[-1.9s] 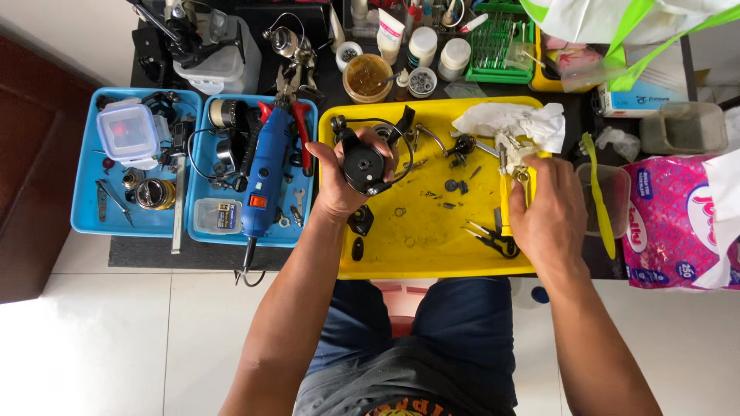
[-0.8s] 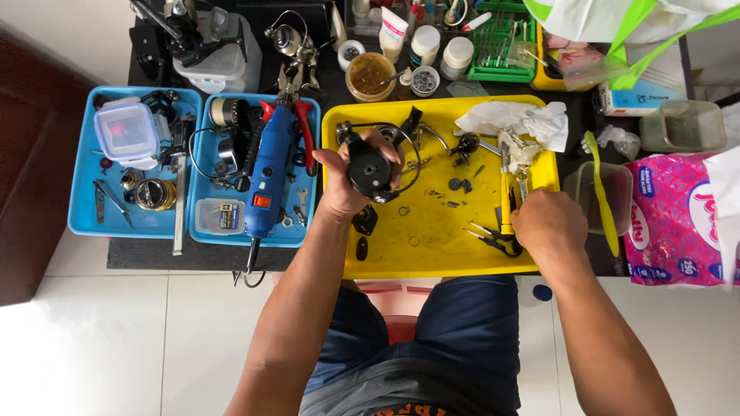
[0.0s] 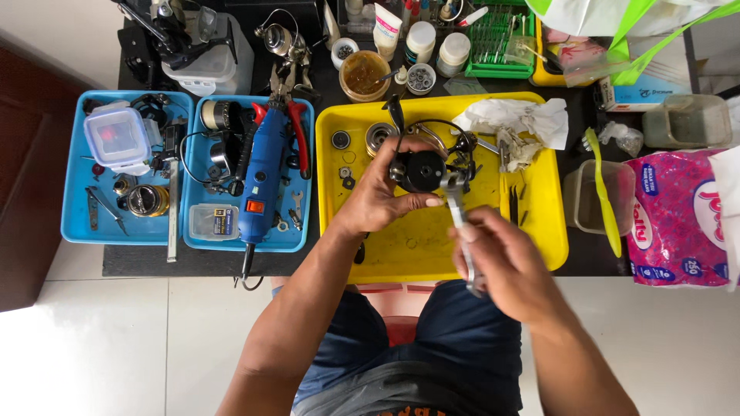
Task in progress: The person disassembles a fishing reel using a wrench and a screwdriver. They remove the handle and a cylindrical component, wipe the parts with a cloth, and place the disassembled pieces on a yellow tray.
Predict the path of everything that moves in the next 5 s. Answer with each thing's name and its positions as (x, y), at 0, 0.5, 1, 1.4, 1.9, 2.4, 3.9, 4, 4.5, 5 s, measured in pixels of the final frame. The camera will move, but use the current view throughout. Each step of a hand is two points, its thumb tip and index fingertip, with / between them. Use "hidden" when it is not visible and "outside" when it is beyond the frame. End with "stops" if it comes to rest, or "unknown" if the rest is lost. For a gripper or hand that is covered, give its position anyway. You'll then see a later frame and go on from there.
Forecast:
black fishing reel body: (409, 162) (407, 164) (408, 165) (411, 166) (407, 160) (405, 163) (398, 144) (398, 143) (391, 140) (389, 141)
black reel rotor with bail wire: (423, 171) (419, 173) (421, 173) (425, 175) (419, 167) (418, 170) (409, 151) (409, 150) (401, 146) (401, 147)
silver combination wrench: (462, 237) (440, 224) (436, 228) (451, 224) (491, 199) (429, 233) (527, 186) stops
long silver combination wrench: (491, 148) (491, 148) (491, 148) (491, 148) (491, 148) (491, 148) (491, 148) (491, 148) (522, 129) (562, 104)
crumpled white tissue: (513, 117) (513, 117) (513, 117) (513, 117) (513, 117) (513, 117) (513, 117) (513, 117) (513, 117) (523, 98)
left hand: (441, 203)/(430, 144) (440, 200)/(430, 152) (441, 198)/(428, 156) (441, 197)/(429, 154) (436, 192)/(421, 145) (442, 197)/(426, 146) (434, 168)/(408, 130) (432, 168)/(408, 130) (425, 164)/(397, 127) (422, 164)/(400, 131)
right hand: (468, 231)/(455, 232) (440, 217)/(426, 230) (437, 218)/(424, 238) (452, 217)/(441, 235) (474, 210)/(460, 193) (430, 233)/(414, 233) (537, 175)/(549, 158) (547, 167)/(553, 159) (487, 145)/(493, 141) (559, 109)/(562, 115)

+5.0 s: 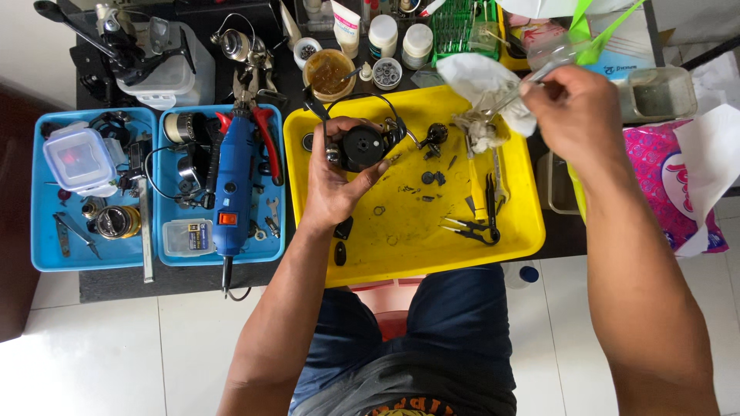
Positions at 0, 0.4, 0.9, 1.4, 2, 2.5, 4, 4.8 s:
black fishing reel body: (349, 142) (360, 152) (355, 157) (361, 156) (359, 165) (354, 163) (372, 189) (376, 192)
black reel rotor with bail wire: (362, 147) (372, 159) (369, 163) (376, 161) (377, 170) (370, 171) (392, 189) (395, 190)
long silver combination wrench: (523, 89) (516, 142) (433, 180) (419, 229) (401, 234) (383, 242) hidden hidden
left hand: (385, 162)/(359, 131) (396, 178)/(376, 139) (400, 180)/(367, 140) (403, 178)/(375, 135) (397, 192)/(376, 147) (383, 198)/(371, 151) (406, 212)/(391, 163) (406, 215)/(395, 171)
right hand: (520, 94)/(524, 99) (519, 144)/(517, 141) (444, 181)/(446, 176) (414, 204)/(408, 241) (392, 199)/(384, 235) (378, 201)/(366, 238) (411, 194)/(414, 173) (410, 193)/(420, 186)

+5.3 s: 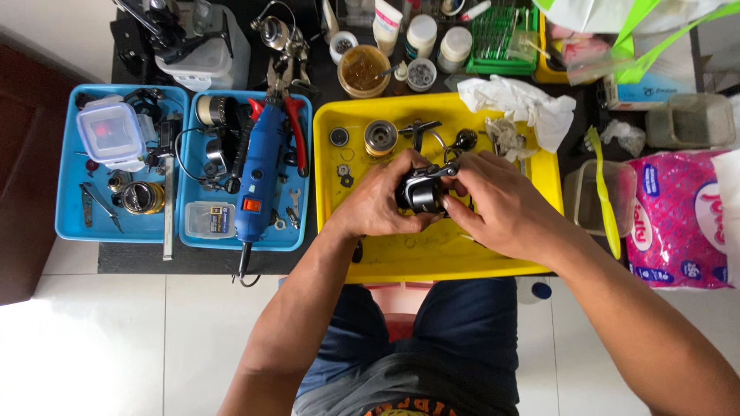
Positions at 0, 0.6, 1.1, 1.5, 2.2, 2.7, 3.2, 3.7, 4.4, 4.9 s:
black fishing reel body: (404, 192) (401, 189) (401, 182) (399, 182) (365, 148) stops
black reel rotor with bail wire: (423, 192) (421, 190) (419, 185) (417, 183) (378, 150) stops
left hand: (429, 218)/(425, 173) (428, 216)/(422, 169) (431, 212)/(421, 165) (429, 210)/(417, 165) (399, 171)/(376, 130) stops
right hand: (439, 193)/(447, 189) (441, 186)/(443, 185) (436, 183)/(440, 178) (437, 185)/(441, 181) (414, 217)/(414, 205) (399, 230)/(396, 209) (422, 237)/(418, 213) (416, 185)/(415, 169) (409, 214)/(406, 201) (411, 228)/(408, 211)

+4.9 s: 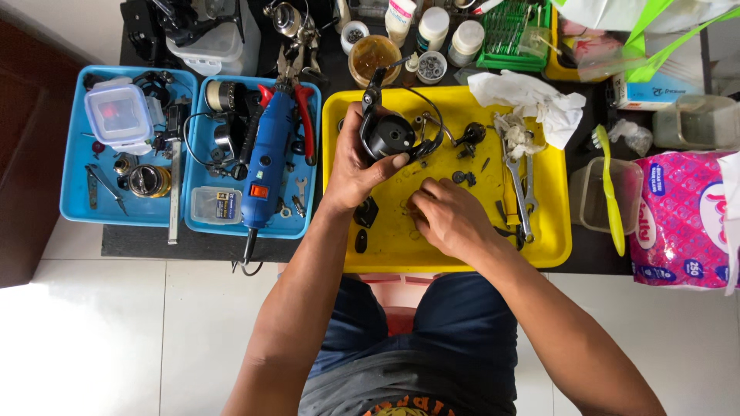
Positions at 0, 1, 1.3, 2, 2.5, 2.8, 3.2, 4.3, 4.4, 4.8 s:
black fishing reel body: (377, 132) (400, 178) (399, 177) (351, 149) (353, 150) (351, 147) (346, 146) (352, 150) (353, 150) (361, 153)
black reel rotor with bail wire: (390, 135) (418, 184) (433, 175) (508, 112) (507, 107) (500, 89) (461, 143) (396, 213) stops
small stained cloth wad: (516, 134) (516, 134) (516, 134) (516, 134) (516, 134) (516, 134) (514, 132) (510, 127) (509, 130) (496, 124)
left hand: (407, 158)/(390, 116) (398, 171)/(438, 151) (390, 169)/(429, 163) (308, 134)/(370, 126) (334, 135)/(365, 117) (334, 132)/(359, 110) (332, 131)/(354, 108) (333, 138)/(354, 92) (334, 140)/(357, 94) (349, 146)/(374, 97)
right hand: (417, 219)/(415, 202) (417, 233)/(418, 134) (436, 219)/(462, 106) (503, 124)/(555, 55) (500, 122)/(557, 53) (491, 96)/(549, 31) (447, 166)/(476, 87) (514, 142)/(520, 120) (513, 147)/(520, 131) (510, 135)/(510, 118)

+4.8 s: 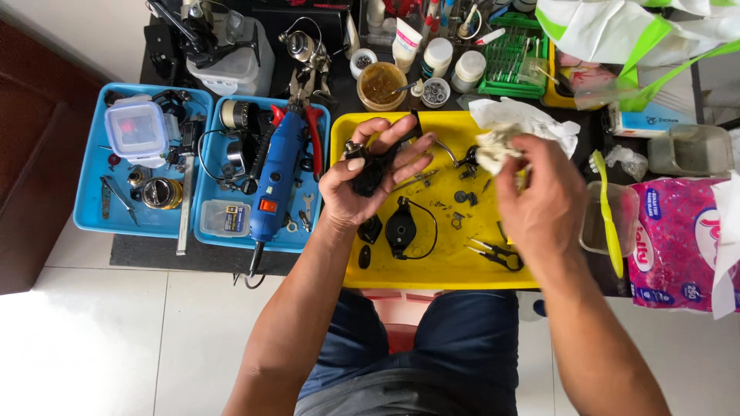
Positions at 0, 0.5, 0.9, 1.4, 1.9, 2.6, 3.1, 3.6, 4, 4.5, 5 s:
black fishing reel body: (369, 172) (378, 177) (373, 174) (385, 181) (375, 180) (371, 178) (385, 183) (386, 181) (366, 163) (345, 153) (309, 148)
small stained cloth wad: (497, 149) (431, 143) (426, 166) (430, 155) (523, 140) (535, 166) (519, 169) stops
left hand: (358, 165)/(383, 121) (376, 178)/(404, 110) (366, 171)/(388, 98) (388, 189)/(411, 109) (365, 179)/(398, 102) (344, 148)/(398, 130) (330, 149)/(395, 168) (332, 160)/(398, 170) (300, 154)/(372, 152) (280, 154)/(349, 133) (243, 160)/(301, 131)
right hand: (510, 159)/(510, 143) (446, 151)/(441, 137) (438, 172)/(439, 156) (449, 156)/(447, 143) (524, 148)/(532, 131) (537, 169)/(547, 163) (532, 175)/(545, 163) (538, 174)/(545, 166) (464, 209)/(465, 194) (395, 208)/(395, 196) (416, 211)/(415, 204)

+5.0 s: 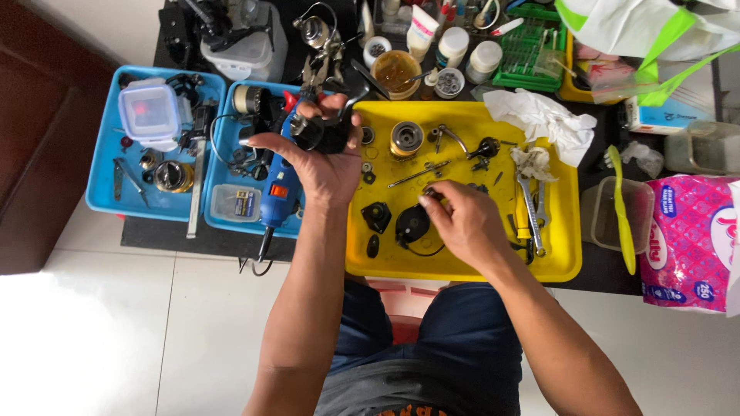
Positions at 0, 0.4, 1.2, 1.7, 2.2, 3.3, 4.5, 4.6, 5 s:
black fishing reel body: (323, 133) (300, 186) (345, 204) (424, 210) (429, 212) (413, 203) (417, 211) (418, 211) (412, 214)
black reel rotor with bail wire: (413, 224) (424, 211) (394, 190) (373, 182) stops
left hand: (257, 143)/(316, 116) (231, 191)/(294, 169) (288, 194)/(347, 187) (376, 197)/(433, 194) (386, 206)/(441, 191) (429, 214)/(426, 194) (435, 223)/(428, 205) (439, 227)/(429, 211) (433, 225)/(431, 201)
right hand: (427, 201)/(427, 194) (444, 188)/(450, 186) (425, 189)/(436, 178) (522, 199)/(526, 192) (532, 190)/(535, 182) (547, 176)/(565, 153) (546, 211)/(551, 201) (533, 222)/(541, 211) (532, 228)/(534, 214)

